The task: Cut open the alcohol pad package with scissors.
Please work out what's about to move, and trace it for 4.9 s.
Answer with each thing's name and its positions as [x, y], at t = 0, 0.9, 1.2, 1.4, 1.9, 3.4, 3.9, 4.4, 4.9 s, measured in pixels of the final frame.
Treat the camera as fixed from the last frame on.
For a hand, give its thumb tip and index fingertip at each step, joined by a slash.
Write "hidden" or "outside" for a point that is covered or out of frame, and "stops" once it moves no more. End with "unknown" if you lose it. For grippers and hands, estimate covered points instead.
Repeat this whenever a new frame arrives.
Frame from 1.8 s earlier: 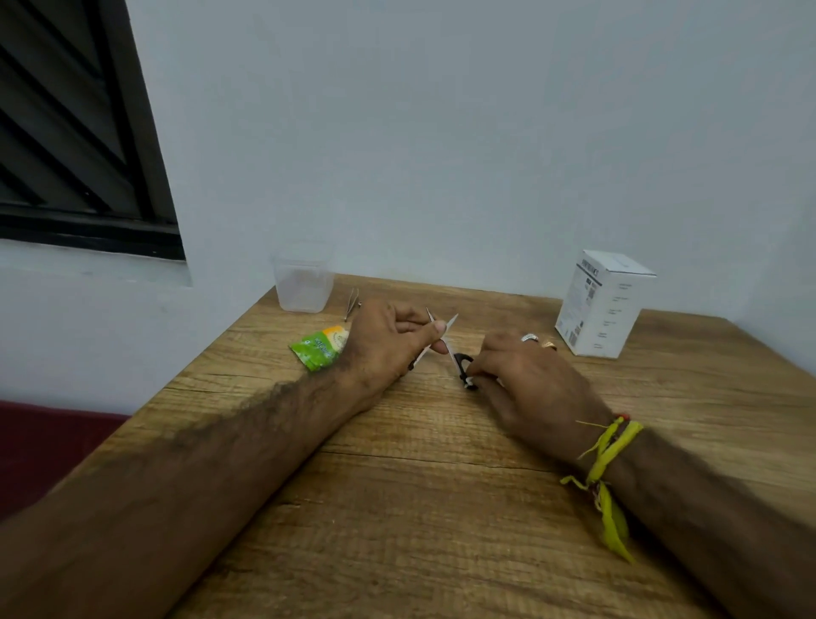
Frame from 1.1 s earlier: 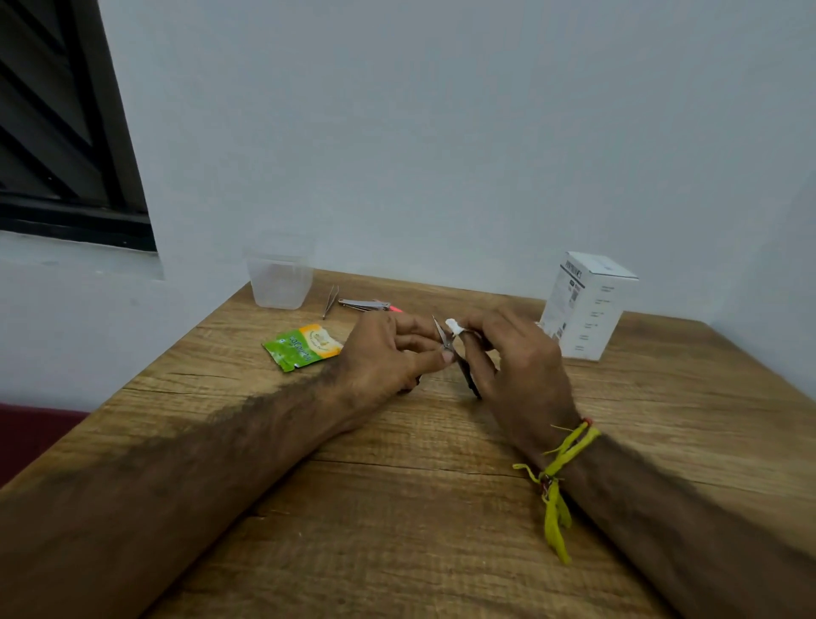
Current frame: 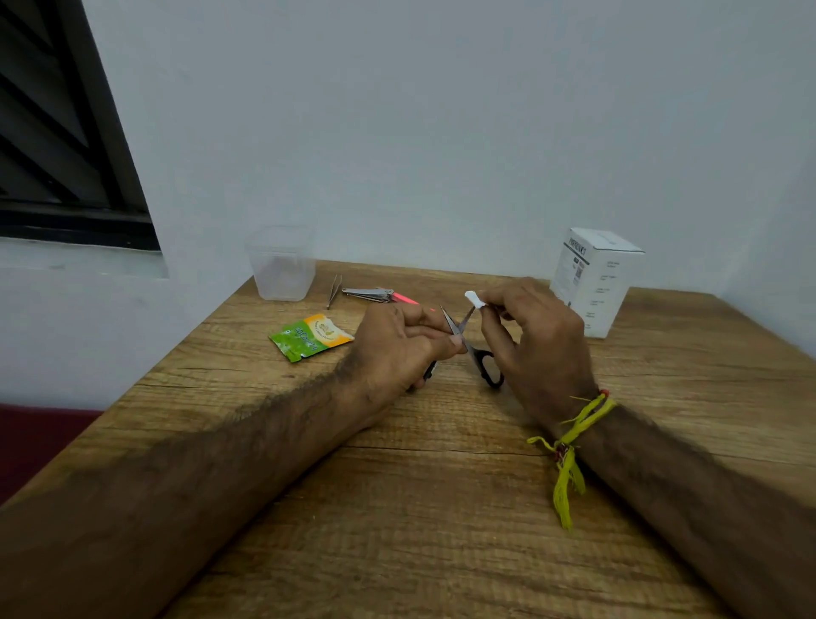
small black-handled scissors: [460, 337] [456, 329] [450, 327] [454, 322] [455, 341] [448, 323] [440, 324] [434, 319] [436, 313]
white alcohol pad: [474, 299] [459, 304] [452, 310] [456, 304] [459, 316] [445, 333] [436, 347] [419, 349] [422, 360]
left hand: [455, 342]/[453, 336] [453, 337]/[450, 330] [454, 335]/[449, 329] [459, 337]/[453, 325] [451, 293]/[462, 307] [431, 310]/[444, 320] [427, 311]/[435, 320] [424, 310]/[432, 316] [422, 305]/[430, 313]
right hand: [489, 303]/[483, 296] [469, 316]/[462, 308] [465, 319]/[458, 312] [466, 316]/[460, 309] [476, 321]/[465, 308] [455, 335]/[446, 330] [447, 349]/[447, 350] [434, 353]/[432, 351] [430, 361]/[427, 359]

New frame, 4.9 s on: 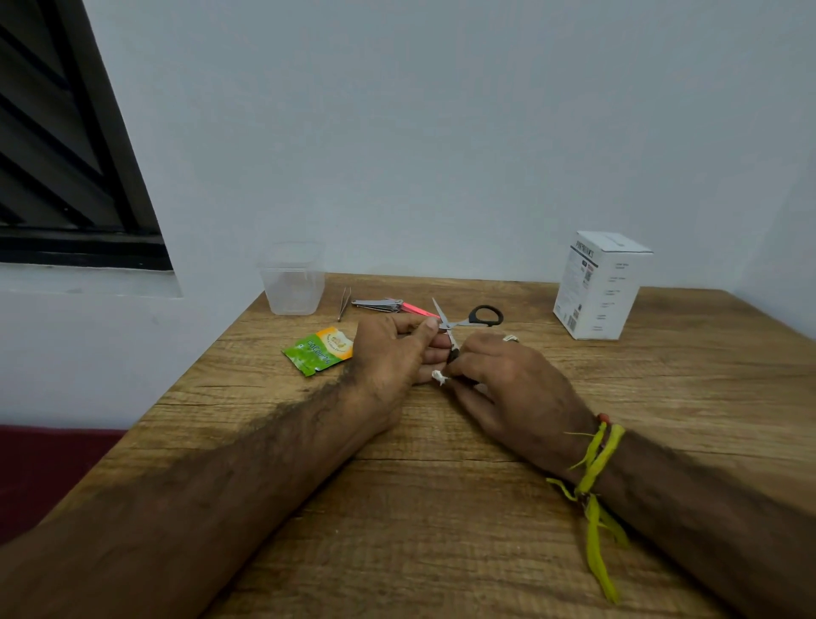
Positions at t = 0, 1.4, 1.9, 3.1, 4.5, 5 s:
white alcohol pad: [439, 376] [453, 372] [463, 352] [462, 363] hidden [467, 383]
left hand: [435, 322]/[444, 329] [447, 338]/[439, 332] [450, 338]/[443, 330] [453, 335]/[444, 327] [462, 348]/[456, 338] [447, 345]/[440, 329]
right hand: [447, 377]/[444, 375] [465, 379]/[461, 377] [479, 366]/[473, 359] [462, 365]/[458, 374] [475, 377]/[458, 374] [469, 376]/[461, 380]

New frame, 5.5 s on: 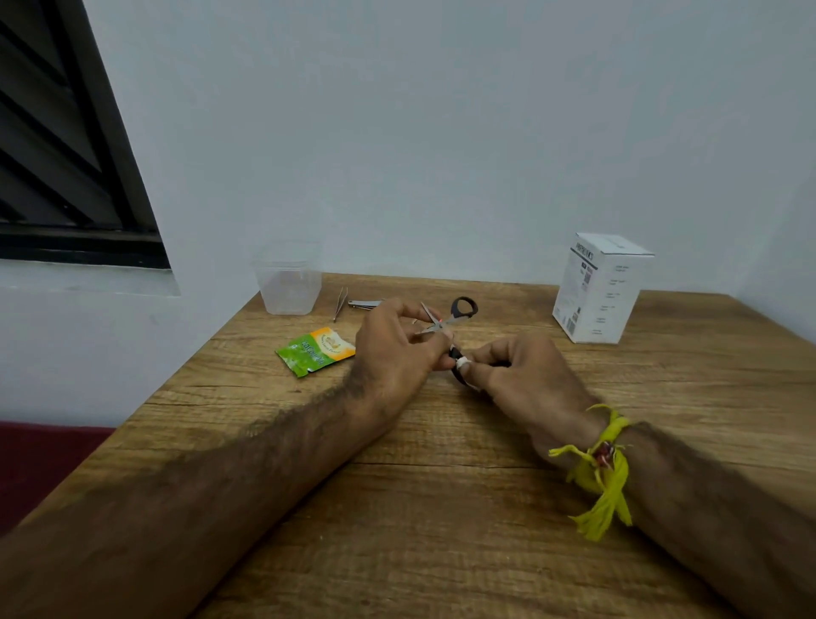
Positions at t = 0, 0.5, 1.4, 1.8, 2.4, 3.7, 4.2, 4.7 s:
small black-handled scissors: [441, 328] [428, 310] [435, 293] [415, 312] [461, 329] [477, 356] [473, 353] [455, 360]
white alcohol pad: [462, 364] [484, 311] [458, 319] [487, 312] [517, 313] [469, 329] [463, 322] [461, 323]
left hand: [447, 334]/[433, 318] [432, 314]/[427, 303] [457, 292]/[452, 316] [422, 323]/[425, 328] [464, 333]/[464, 340] [483, 356]/[488, 355] [483, 366]/[488, 356] [484, 372]/[488, 362]
right hand: [459, 359]/[456, 371] [488, 316]/[485, 314] [481, 319]/[465, 306] [487, 318]/[486, 303] [513, 314]/[516, 305] [482, 334]/[475, 324] [480, 332]/[471, 323] [474, 337]/[469, 330]

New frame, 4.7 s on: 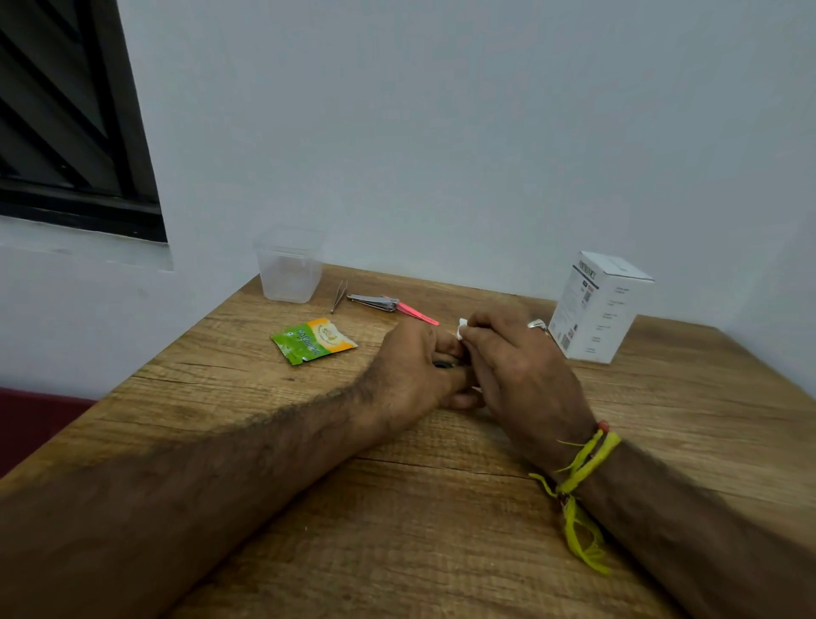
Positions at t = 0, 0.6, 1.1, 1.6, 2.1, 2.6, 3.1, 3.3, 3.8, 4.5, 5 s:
small black-handled scissors: [451, 365] [461, 366] [468, 359] [461, 353] [463, 354] [471, 352] [458, 352] stops
white alcohol pad: [462, 328] [466, 337] [484, 321] [473, 352] [466, 361] [479, 366] [471, 373] [473, 377] [479, 375] [492, 403] [489, 386]
left hand: [479, 380]/[485, 370] [480, 379]/[482, 362] [476, 378]/[471, 337] [459, 346]/[472, 337] [454, 347]/[466, 338] [454, 351]/[466, 358] [444, 350]/[453, 356] [443, 348]/[451, 355] stops
right hand: [473, 343]/[468, 336] [474, 359]/[466, 342] [493, 338]/[491, 328] [482, 360]/[469, 339] [474, 365]/[464, 360] [484, 363]/[479, 361] [482, 375]/[477, 374] [481, 380]/[477, 377] [488, 383]/[487, 386] [495, 401]/[493, 398] [495, 389]/[493, 385]

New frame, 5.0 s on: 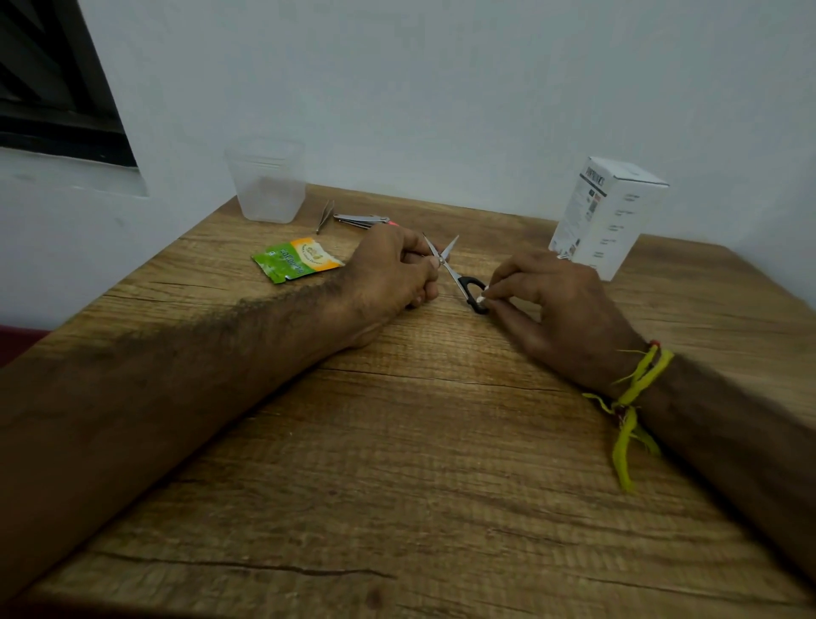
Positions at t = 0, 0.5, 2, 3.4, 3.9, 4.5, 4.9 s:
small black-handled scissors: [446, 264] [446, 269] [458, 273] [457, 274] [446, 282] [455, 275] [452, 262]
white alcohol pad: [481, 300] [472, 289] [461, 265] [454, 268] [443, 279] [454, 288] [445, 283]
left hand: [427, 263]/[438, 265] [428, 269]/[438, 273] [447, 276]/[456, 277] [452, 236]/[452, 256] [445, 269]/[449, 270] [444, 263]/[447, 261] [443, 257]/[448, 255]
right hand: [486, 303]/[485, 299] [477, 293]/[475, 292] [483, 267]/[475, 258] [470, 275]/[464, 268] [462, 282]/[457, 282] [471, 288]/[461, 286] [462, 292]/[456, 289]

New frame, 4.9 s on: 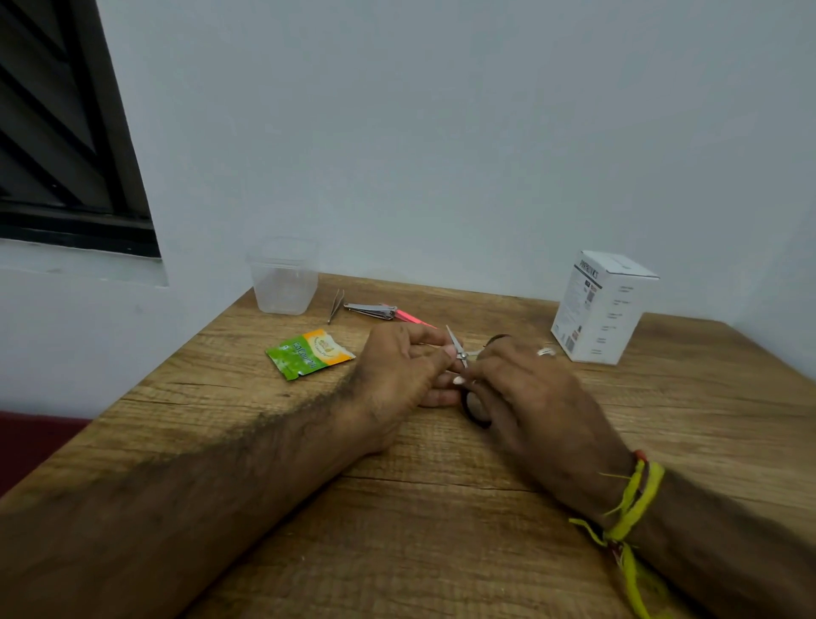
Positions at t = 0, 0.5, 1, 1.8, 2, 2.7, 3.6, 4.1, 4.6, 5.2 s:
white alcohol pad: [458, 380] [456, 382] [457, 399] [475, 419] [463, 400] [475, 389] [473, 405] [472, 406] [470, 408] [490, 368]
left hand: [454, 353]/[458, 350] [449, 353]/[457, 350] [447, 355]/[449, 350] [446, 356]/[448, 351] [445, 358]/[449, 352] [447, 345]/[452, 342] [445, 350]/[447, 346] [454, 365]/[458, 362] [443, 351]/[444, 348] [470, 370]/[471, 357]
right hand: [475, 389]/[468, 385] [473, 391]/[468, 390] [472, 408]/[463, 406] [495, 418]/[481, 417] [487, 407]/[477, 404] [474, 381]/[470, 385] [474, 403]/[466, 410] [501, 412]/[485, 417] [474, 398]/[471, 403] [493, 369]/[494, 368]

